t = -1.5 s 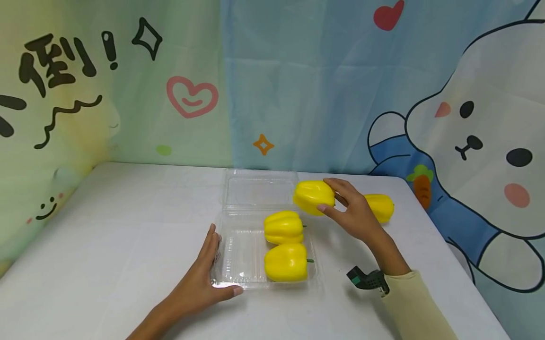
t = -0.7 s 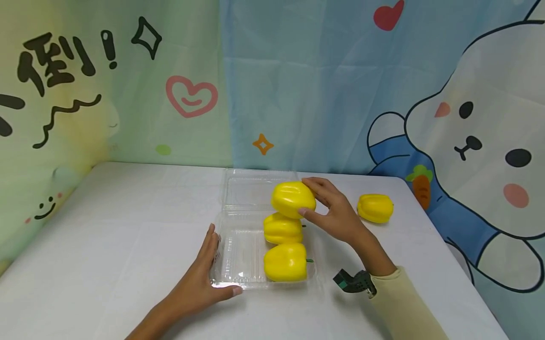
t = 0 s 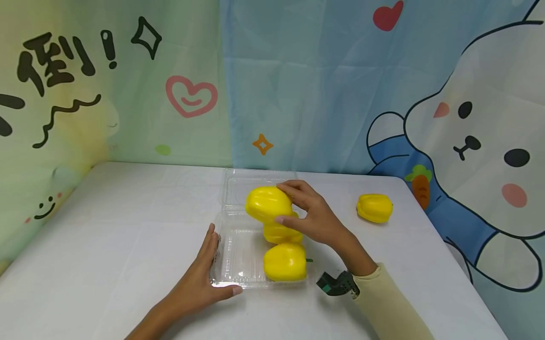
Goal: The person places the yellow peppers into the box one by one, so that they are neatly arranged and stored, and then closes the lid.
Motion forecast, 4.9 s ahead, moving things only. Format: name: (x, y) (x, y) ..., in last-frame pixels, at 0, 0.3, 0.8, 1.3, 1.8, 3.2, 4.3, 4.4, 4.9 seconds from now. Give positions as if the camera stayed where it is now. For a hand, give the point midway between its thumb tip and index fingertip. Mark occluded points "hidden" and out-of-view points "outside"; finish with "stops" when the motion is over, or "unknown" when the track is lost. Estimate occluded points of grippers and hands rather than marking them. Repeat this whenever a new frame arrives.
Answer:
yellow bell pepper: (268, 205) (260, 208) (248, 213) (240, 224) (242, 227) (241, 240) stops
right hand: (283, 201) (275, 204) (264, 208) (254, 218) (254, 221) (253, 235) (253, 231) (253, 231) (256, 219)

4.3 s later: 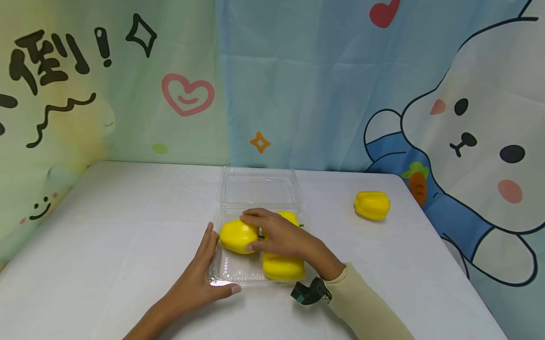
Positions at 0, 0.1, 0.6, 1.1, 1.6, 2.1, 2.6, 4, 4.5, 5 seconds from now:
right hand: (251, 230) (251, 230) (254, 218) (264, 209) (284, 198) (302, 189) (323, 184) (378, 182) (374, 193) (372, 194)

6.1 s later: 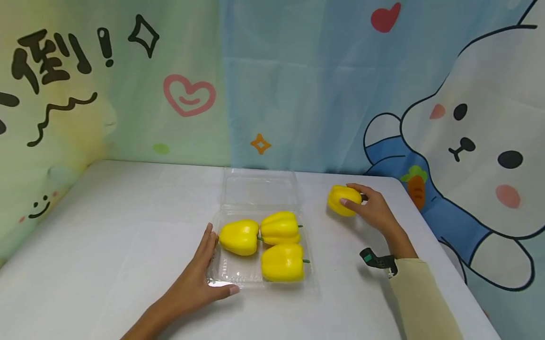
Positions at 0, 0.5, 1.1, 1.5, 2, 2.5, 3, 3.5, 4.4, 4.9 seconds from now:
yellow bell pepper: (345, 200) (335, 209) (324, 209) (316, 210) (299, 216) (281, 223) (261, 238) (242, 249) (236, 261) (237, 262)
right hand: (349, 191) (339, 199) (329, 199) (321, 202) (304, 209) (286, 217) (266, 232) (248, 243) (239, 257) (240, 259)

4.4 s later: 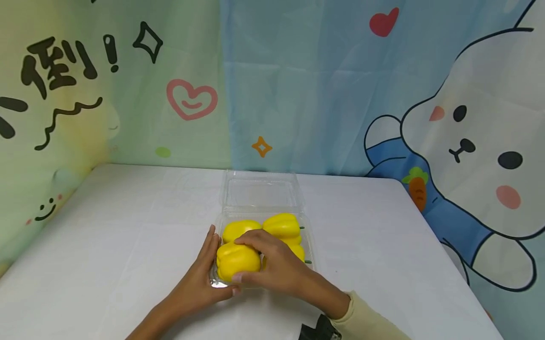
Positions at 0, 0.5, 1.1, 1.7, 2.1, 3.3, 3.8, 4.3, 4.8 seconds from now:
right hand: (242, 257) (242, 259) (246, 252) (251, 260) (252, 259) (267, 233) (286, 213) (303, 199) (314, 194)

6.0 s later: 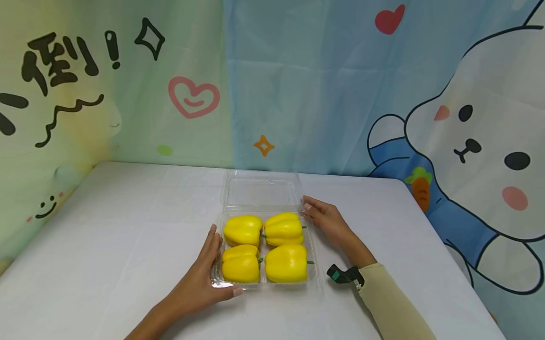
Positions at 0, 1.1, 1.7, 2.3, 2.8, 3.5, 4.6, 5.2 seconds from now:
right hand: (310, 200) (312, 197) (313, 195) (316, 189) (317, 186) (322, 181) (331, 178) (328, 181)

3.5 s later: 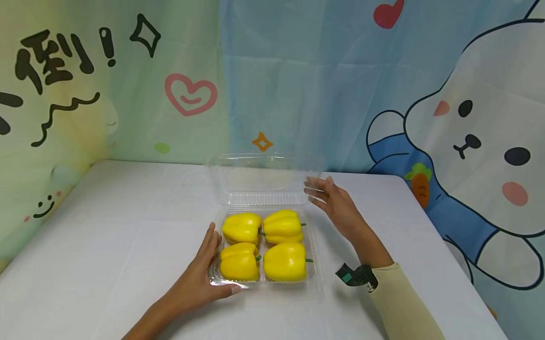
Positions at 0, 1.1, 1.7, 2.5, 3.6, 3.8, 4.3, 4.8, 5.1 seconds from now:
clear plastic clamshell box: (263, 230) (264, 232) (264, 234) stops
right hand: (321, 178) (329, 175) (327, 179) (327, 183) (322, 212) (322, 222) (317, 234) (310, 231) (312, 229)

